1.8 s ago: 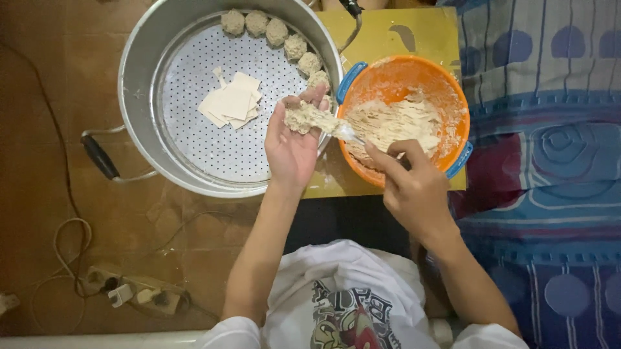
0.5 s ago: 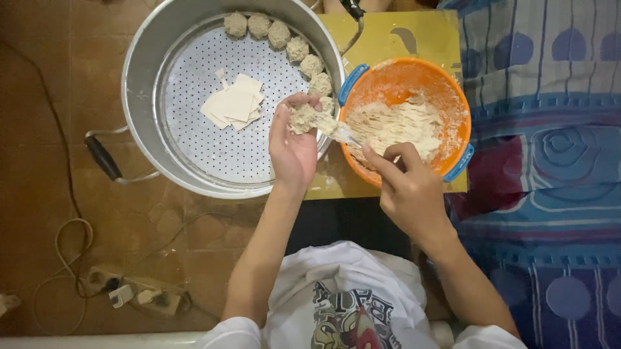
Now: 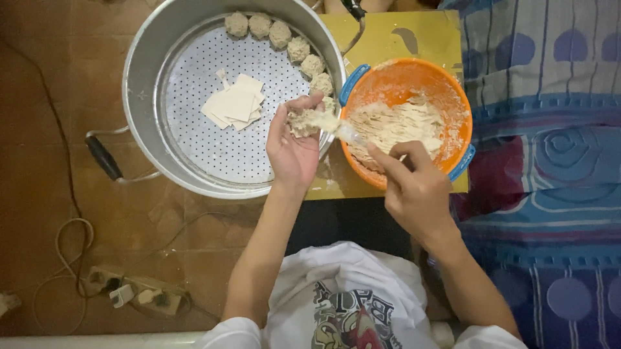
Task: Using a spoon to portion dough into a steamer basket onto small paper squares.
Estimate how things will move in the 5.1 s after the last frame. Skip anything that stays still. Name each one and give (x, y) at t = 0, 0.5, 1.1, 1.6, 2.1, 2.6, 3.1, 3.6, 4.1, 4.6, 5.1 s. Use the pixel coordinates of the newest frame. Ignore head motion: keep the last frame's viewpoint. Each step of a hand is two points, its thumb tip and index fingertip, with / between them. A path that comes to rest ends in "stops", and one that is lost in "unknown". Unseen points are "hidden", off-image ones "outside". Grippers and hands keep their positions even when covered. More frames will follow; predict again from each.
metal fork: (360, 140) (360, 135) (366, 135) (362, 138) (360, 145) (357, 148) (366, 135) (358, 147) (363, 146) (358, 155) (373, 137)
dough ball: (303, 122) (302, 123) (310, 108) (305, 113) (303, 111) (304, 113) (308, 113) (306, 114) (305, 113) (304, 115) (308, 119)
left hand: (279, 105)/(300, 102) (278, 104)/(301, 104) (279, 110)/(297, 93) (280, 111)/(296, 89) (280, 111)/(294, 86) (282, 112)/(297, 88) (282, 113)/(300, 89) (283, 112)/(300, 91) (278, 113)/(298, 91) (276, 121)/(295, 102) (283, 110)/(303, 94)
right hand: (393, 164)/(367, 151) (393, 159)/(365, 141) (402, 161)/(375, 143) (394, 163)/(370, 146) (392, 167)/(368, 150) (391, 168)/(364, 155) (402, 163)/(374, 143) (390, 167)/(366, 152) (397, 167)/(370, 151) (393, 174)/(365, 158) (406, 163)/(382, 145)

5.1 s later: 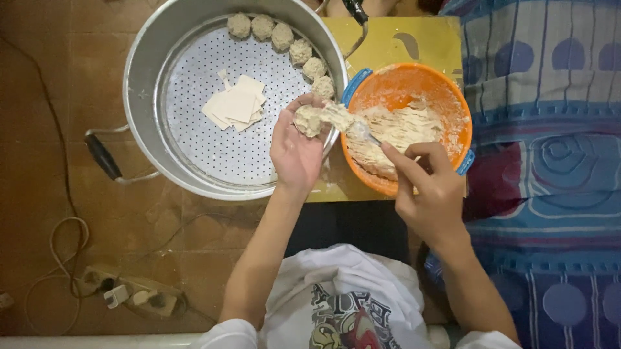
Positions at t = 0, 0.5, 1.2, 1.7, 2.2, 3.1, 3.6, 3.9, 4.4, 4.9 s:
metal fork: (374, 139) (357, 143) (365, 139) (363, 141) (361, 150) (365, 154) (370, 156) (370, 151) (372, 149) (348, 154)
left hand: (284, 110)/(304, 95) (288, 111)/(317, 96) (284, 109)/(315, 93) (283, 110)/(317, 96) (280, 109)/(315, 97) (288, 107)/(296, 87) (292, 112)/(301, 88) (303, 120)/(312, 95) (286, 108)/(305, 104) (288, 108)/(303, 103)
right hand: (406, 165)/(382, 147) (391, 169)/(364, 152) (400, 166)/(374, 145) (394, 166)/(372, 147) (394, 173)/(371, 156) (401, 179)/(375, 162) (407, 174)/(381, 161) (406, 171)/(382, 157) (407, 174)/(382, 156) (381, 174)/(355, 159)

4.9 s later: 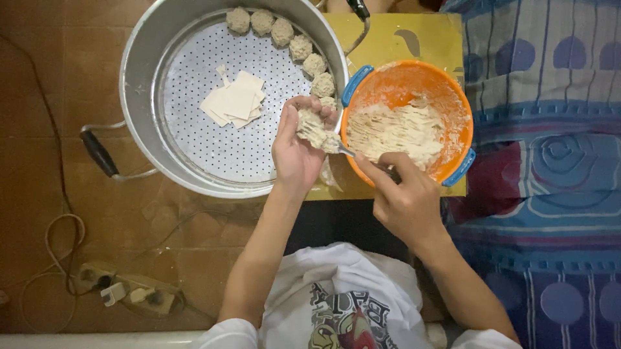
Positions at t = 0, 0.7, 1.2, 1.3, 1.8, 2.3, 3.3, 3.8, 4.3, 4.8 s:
metal fork: (348, 151) (357, 152) (358, 153) (366, 151) (361, 145) (362, 148) (365, 154) (373, 139) (360, 149) (347, 161)
dough ball: (310, 125) (307, 124) (303, 121) (302, 117) (308, 116) (299, 122) (297, 126) (316, 112) (303, 118) (292, 127)
left hand: (288, 105)/(303, 100) (288, 106)/(302, 100) (285, 108)/(294, 93) (281, 104)/(282, 84) (289, 106)/(304, 95) (279, 108)/(293, 102) (282, 124)/(287, 90) (310, 128)/(306, 76) (267, 104)/(298, 92) (244, 111)/(293, 109)
right hand: (381, 172)/(356, 157) (393, 177)/(367, 159) (391, 175)/(368, 159) (398, 178)/(374, 159) (395, 169)/(368, 154) (394, 171)/(370, 155) (399, 177)/(375, 159) (408, 165)/(382, 145) (393, 174)/(367, 156) (384, 183)/(353, 165)

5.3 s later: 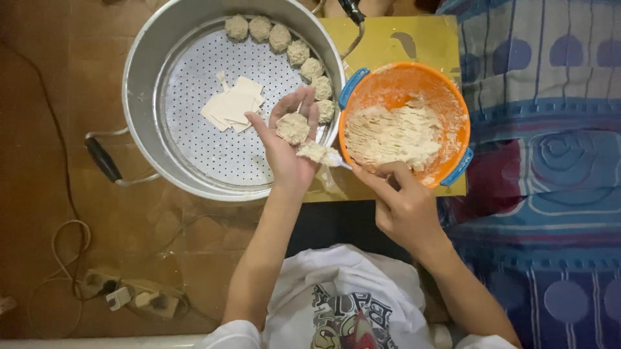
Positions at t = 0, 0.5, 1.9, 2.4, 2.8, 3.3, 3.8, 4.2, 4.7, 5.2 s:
metal fork: (346, 166) (370, 150) (458, 134) (454, 133) (385, 130) (352, 144) (371, 148) (369, 149) (356, 147) (362, 147)
dough ball: (292, 128) (307, 118) (308, 119) stops
left hand: (242, 112)/(291, 99) (284, 106)/(299, 91) (315, 131)/(309, 98) (311, 137)/(312, 93) (289, 107)/(313, 90) (310, 114)/(315, 91) (303, 111)/(304, 96) (305, 115)/(304, 95) (306, 117)/(308, 95) (300, 115)/(305, 95)
right hand: (383, 182)/(354, 170) (403, 172)/(377, 155) (471, 136)/(474, 125) (466, 139)/(470, 129) (411, 149)/(396, 136) (380, 164)/(359, 152) (403, 171)/(381, 155) (399, 170)/(376, 155) (391, 168)/(365, 153) (394, 167)/(370, 153)

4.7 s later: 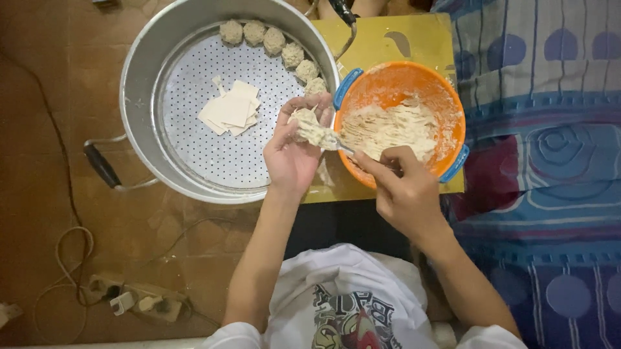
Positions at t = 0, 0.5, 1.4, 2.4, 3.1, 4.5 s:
metal fork: (347, 148) (353, 148) (372, 135) (377, 134) (362, 147) (442, 128)
left hand: (298, 121)/(299, 99) (292, 119)/(297, 100) (296, 130)/(303, 100) (297, 133)/(303, 95) (305, 141)/(303, 96) (282, 109)/(302, 107)
right hand: (382, 168)/(356, 154) (386, 167)/(361, 154) (409, 157)/(381, 140) (413, 158)/(388, 140) (397, 166)/(371, 153) (468, 151)/(459, 131)

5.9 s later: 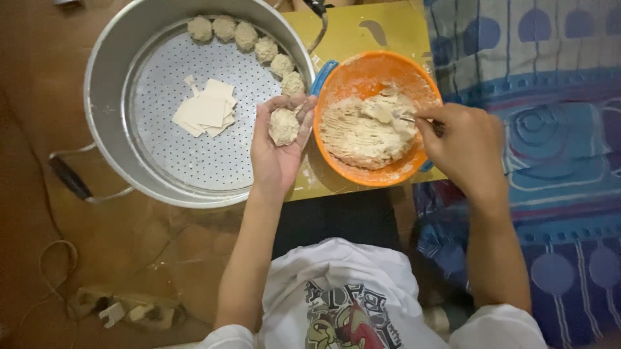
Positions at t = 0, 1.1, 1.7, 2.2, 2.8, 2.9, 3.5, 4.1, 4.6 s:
metal fork: (417, 119) (347, 142) (330, 148) (341, 145) (340, 140) (331, 145) (343, 136) stops
left hand: (257, 105)/(282, 100) (276, 116)/(277, 98) (277, 121)/(277, 98) (280, 125)/(279, 94) (279, 123)/(279, 91) (279, 123)/(280, 92) (278, 129)/(280, 91) (280, 133)/(284, 89) (276, 141)/(285, 88)
right hand: (424, 119)/(420, 115) (375, 159)/(355, 146) (359, 164)/(337, 153) (370, 160)/(349, 150) (371, 158)/(348, 146) (363, 161)/(339, 150) (372, 155)/(351, 143) (377, 156)/(356, 146) (374, 153)/(352, 143)

